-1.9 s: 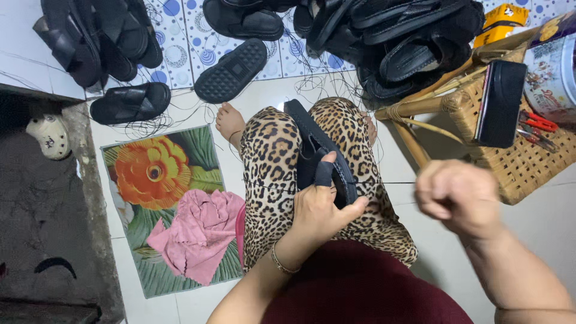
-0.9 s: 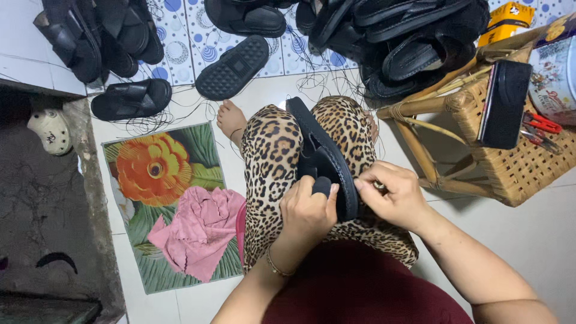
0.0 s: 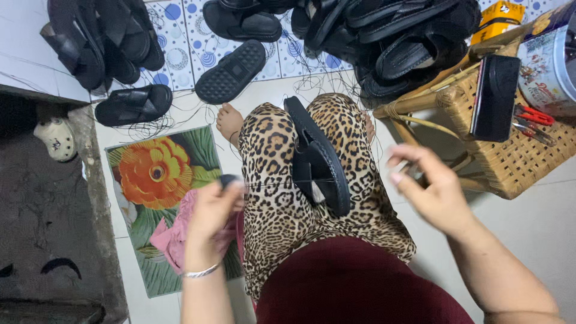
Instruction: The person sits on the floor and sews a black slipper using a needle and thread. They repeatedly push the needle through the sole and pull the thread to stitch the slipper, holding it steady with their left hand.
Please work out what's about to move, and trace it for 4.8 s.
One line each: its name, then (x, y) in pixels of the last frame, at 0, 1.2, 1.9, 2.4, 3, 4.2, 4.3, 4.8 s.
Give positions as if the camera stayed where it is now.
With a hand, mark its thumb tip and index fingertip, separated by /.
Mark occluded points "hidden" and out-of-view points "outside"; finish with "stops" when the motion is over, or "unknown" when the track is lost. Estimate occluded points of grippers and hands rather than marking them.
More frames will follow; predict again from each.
black slipper: (319, 158) (307, 163) (302, 164) (300, 164) (303, 162) (305, 170) stops
sewing needle with handle (awl): (409, 169) hidden hidden hidden hidden (301, 207) stops
black sewing thread: (275, 184) hidden hidden hidden hidden hidden hidden (292, 212)
left hand: (248, 187)/(243, 194) (303, 221)/(300, 229) (305, 221)/(285, 234) (304, 223)/(281, 235) (308, 225)/(288, 232) (287, 215)/(293, 215) (287, 233)/(289, 234) (287, 216)/(285, 208)
right hand: (392, 179)/(388, 156) (322, 208)/(303, 194) (320, 209)/(297, 197) (319, 209)/(297, 199) (315, 214)/(298, 202) (326, 217)/(320, 200) (327, 218)/(319, 203) (327, 220)/(315, 203)

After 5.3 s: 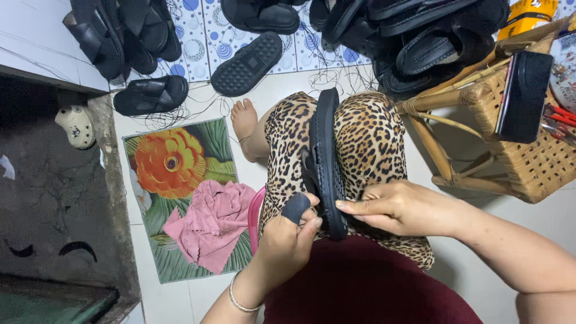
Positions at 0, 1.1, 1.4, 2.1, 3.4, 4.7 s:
black slipper: (327, 163) (332, 153) (334, 154) (341, 156) (338, 150) (340, 148)
sewing needle with handle (awl): hidden (389, 192) (402, 195) (436, 204) (412, 192) hidden
black sewing thread: (318, 212) (360, 191) (354, 197) (386, 204) (379, 192) (394, 204)
left hand: (315, 220)/(317, 203) (355, 210)/(322, 165) (356, 209)/(328, 159) (363, 212)/(336, 163) (371, 206)/(345, 158) (367, 203)/(349, 153)
right hand: (363, 220)/(337, 205) (398, 206)/(377, 177) (373, 179)/(358, 192) (434, 198)/(426, 220) (402, 207)/(398, 175) (447, 236)/(436, 237)

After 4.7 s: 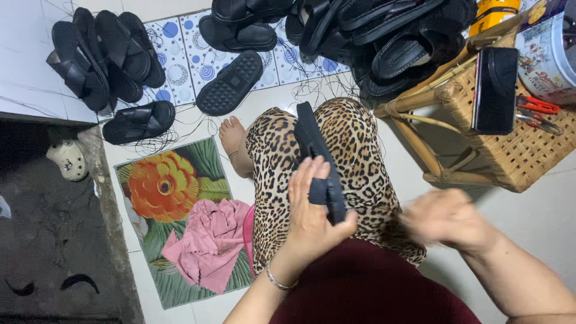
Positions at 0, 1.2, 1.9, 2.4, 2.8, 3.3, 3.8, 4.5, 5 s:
sewing needle with handle (awl): hidden (426, 158) (414, 164) (407, 168) (429, 184) (431, 172) (433, 154) (383, 198) (432, 167)
black sewing thread: (373, 212) (371, 191) (367, 188) (364, 185) (369, 196) (379, 182) (380, 180) (346, 200) (346, 206)
left hand: (350, 212)/(326, 165) (347, 211)/(323, 169) (347, 210)/(326, 169) (349, 208)/(324, 168) (346, 210)/(322, 172) (344, 211)/(320, 171) (347, 209)/(326, 170) (346, 209)/(320, 169) (346, 216)/(314, 169)
right hand: (426, 239)/(415, 241) (398, 148)/(400, 142) (368, 166)/(370, 179) (396, 138)/(388, 152) (399, 193)/(398, 192) (418, 163)/(416, 171) (416, 129)/(423, 138) (358, 200)/(351, 207) (370, 220)/(370, 237)

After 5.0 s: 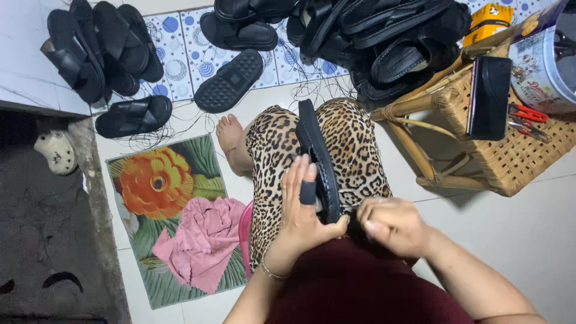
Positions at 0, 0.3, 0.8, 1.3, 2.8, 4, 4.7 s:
black slipper: (318, 159) (327, 165) (347, 171) (356, 165) (321, 175) (324, 169) (325, 167)
sewing needle with handle (awl): (432, 167) (464, 147) (381, 144) (405, 158) (340, 164) (328, 154) (330, 158)
black sewing thread: (348, 205) hidden hidden hidden hidden hidden (323, 161)
left hand: (347, 216)/(317, 168) (360, 224)/(342, 189) (355, 218)/(347, 193) (248, 172)/(243, 173) (331, 185)/(316, 127) (334, 172)/(309, 136) (322, 168)/(325, 169)
right hand: (372, 219)/(372, 235) (437, 133)/(435, 118) (352, 145)/(353, 103) (374, 152)/(390, 109) (364, 169)/(345, 159) (342, 160)/(350, 156) (343, 166)/(342, 151)

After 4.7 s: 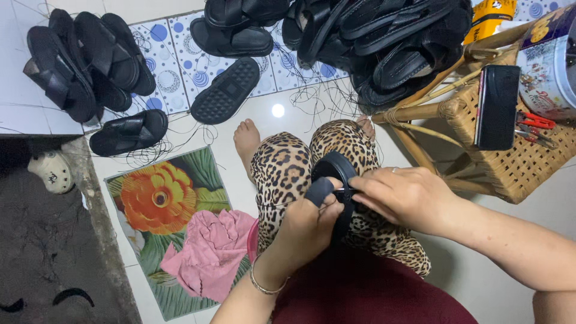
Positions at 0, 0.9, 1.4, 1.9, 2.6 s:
sewing needle with handle (awl): (343, 190) (403, 182) (333, 203) (356, 201) (388, 197)
black sewing thread: (336, 192) (363, 184) (327, 202) (283, 187) (347, 194)
left hand: (336, 201)/(337, 199) (328, 179)/(329, 167) (329, 211)/(320, 180) (227, 184)/(220, 169) (328, 194)/(296, 206)
right hand: (358, 198)/(355, 183) (389, 179)/(397, 205) (338, 213)/(330, 202) (562, 118)/(568, 126) (357, 191)/(380, 206)

